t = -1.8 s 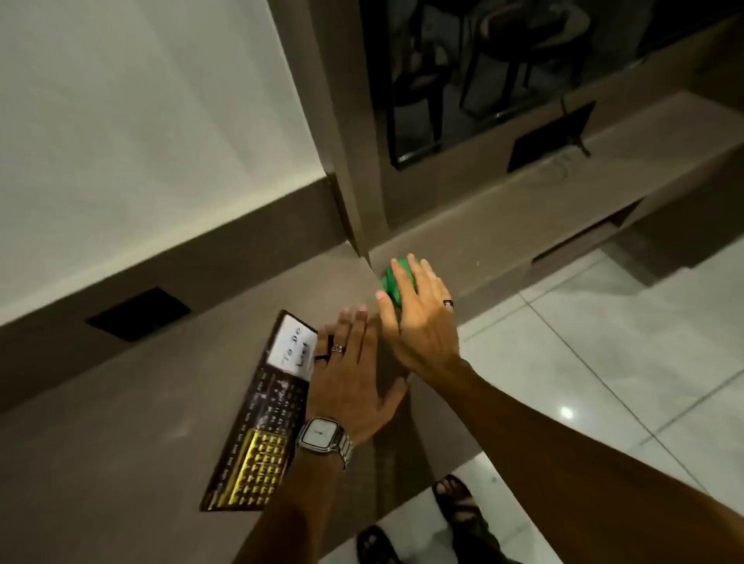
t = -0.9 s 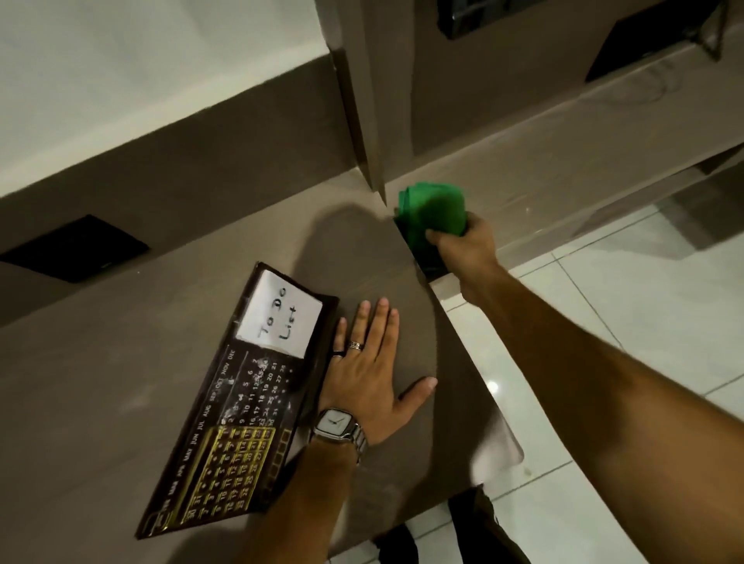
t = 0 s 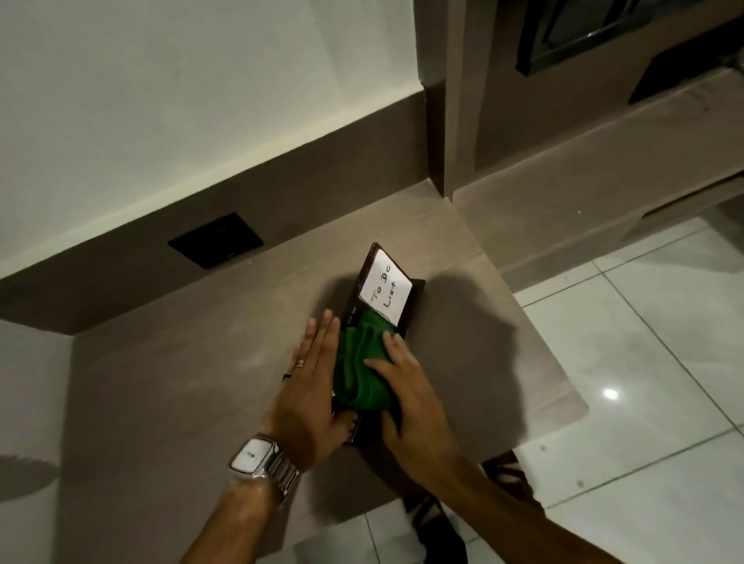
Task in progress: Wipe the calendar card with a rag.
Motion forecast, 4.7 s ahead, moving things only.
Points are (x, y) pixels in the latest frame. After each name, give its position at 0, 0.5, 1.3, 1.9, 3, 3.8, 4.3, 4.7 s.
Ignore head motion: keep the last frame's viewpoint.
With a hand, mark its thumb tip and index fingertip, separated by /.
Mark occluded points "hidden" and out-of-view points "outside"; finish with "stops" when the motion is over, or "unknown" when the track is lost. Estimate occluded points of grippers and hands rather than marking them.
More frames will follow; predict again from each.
green rag: (365, 362) (372, 334) (422, 284) (416, 294) (373, 465) (421, 285) (398, 324) (375, 339)
right hand: (380, 405)/(368, 356) (393, 361)/(362, 322) (431, 309)/(413, 282) (417, 305)/(410, 278) (388, 459)/(357, 432) (424, 303)/(412, 275) (416, 345)/(408, 305) (386, 372)/(368, 318)

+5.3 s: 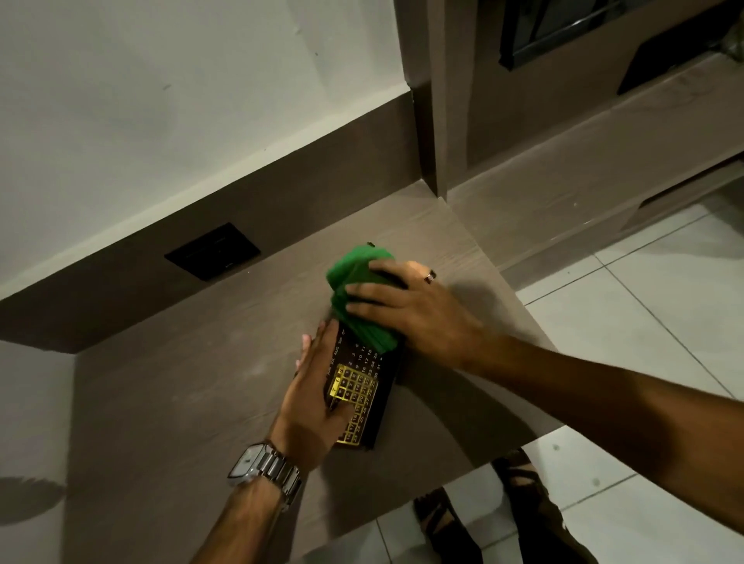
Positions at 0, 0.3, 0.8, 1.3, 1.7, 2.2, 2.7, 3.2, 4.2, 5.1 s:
green rag: (365, 295) (365, 307) (363, 359) (383, 346) (369, 353) (388, 376) (417, 303) (414, 307) (368, 373) (365, 302)
brown desk calendar with To Do List card: (363, 352) (363, 350) (368, 344) (366, 344) (365, 342) (361, 338) (367, 343) (367, 343) (370, 338) (365, 347)
right hand: (386, 323)/(351, 298) (378, 334)/(350, 301) (387, 399)/(354, 346) (401, 379)/(376, 329) (385, 378)/(355, 334) (401, 406)/(372, 359) (420, 334)/(406, 309) (418, 331)/(405, 311) (392, 386)/(364, 335) (383, 321)/(354, 293)

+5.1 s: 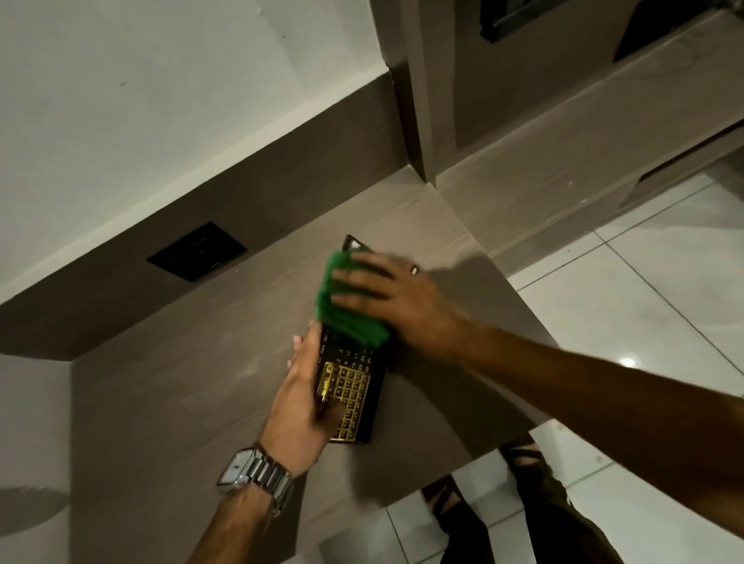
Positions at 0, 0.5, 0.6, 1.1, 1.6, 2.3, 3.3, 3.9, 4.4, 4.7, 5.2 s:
green rag: (351, 299) (376, 241) (375, 266) (385, 381) (392, 412) (353, 335) (366, 371) (335, 414) (351, 453) (383, 415) (347, 280)
left hand: (340, 398)/(319, 312) (343, 398)/(317, 314) (342, 398)/(316, 311) (343, 401)/(318, 311) (343, 399)/(318, 311) (344, 401)/(325, 324) (339, 426)/(301, 350) (333, 425)/(303, 355) (331, 469)/(304, 348) (343, 441)/(309, 346) (343, 404)/(309, 341)
right hand: (370, 317)/(338, 291) (388, 260)/(368, 224) (391, 309)/(358, 275) (405, 437)/(367, 393) (423, 457)/(371, 421) (383, 359)/(337, 325) (394, 398)/(357, 352) (365, 454)/(311, 420) (382, 484)/(334, 440) (398, 427)/(369, 390) (375, 295)/(333, 275)

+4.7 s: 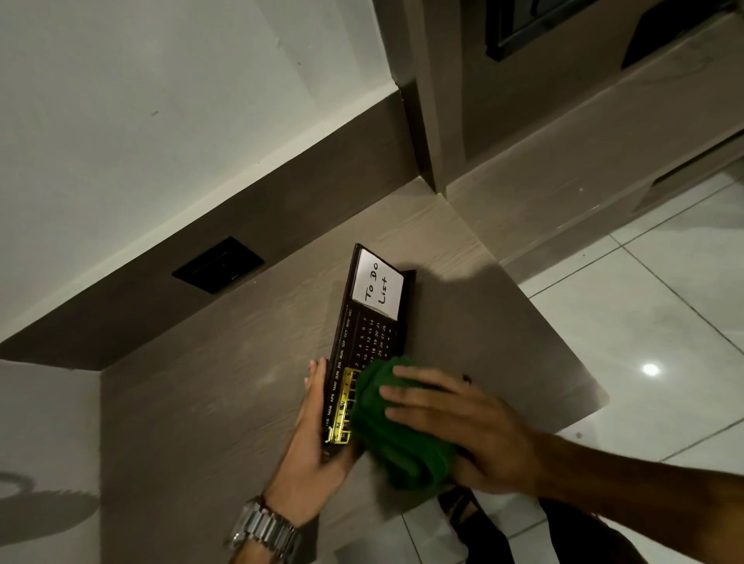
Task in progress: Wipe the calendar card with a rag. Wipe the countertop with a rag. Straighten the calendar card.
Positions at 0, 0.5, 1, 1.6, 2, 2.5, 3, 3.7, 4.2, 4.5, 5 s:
green rag: (399, 422) (359, 294) (405, 327) (415, 273) (405, 305) (399, 448) (518, 243) (487, 224) stops
brown desk calendar with To Do List card: (367, 347) (365, 344) (366, 337) (368, 336) (367, 335) (368, 333) (373, 323) (373, 323) (373, 323) (350, 339) (315, 338)
left hand: (360, 448)/(326, 356) (359, 412)/(326, 351) (359, 413)/(323, 346) (360, 413)/(326, 345) (359, 407)/(328, 343) (361, 413)/(323, 342) (469, 307)/(424, 252) (504, 329)/(468, 287) (390, 296)/(362, 246) (315, 364)/(312, 354) (247, 350)/(245, 351)
right hand: (414, 434)/(385, 398) (388, 306)/(348, 286) (422, 355)/(396, 321) (421, 295)/(403, 260) (409, 325)/(398, 298) (423, 489)/(384, 459) (530, 256)/(515, 230) (501, 254)/(477, 212) (391, 257)/(350, 209) (379, 274)/(354, 244) (382, 253)/(380, 262)

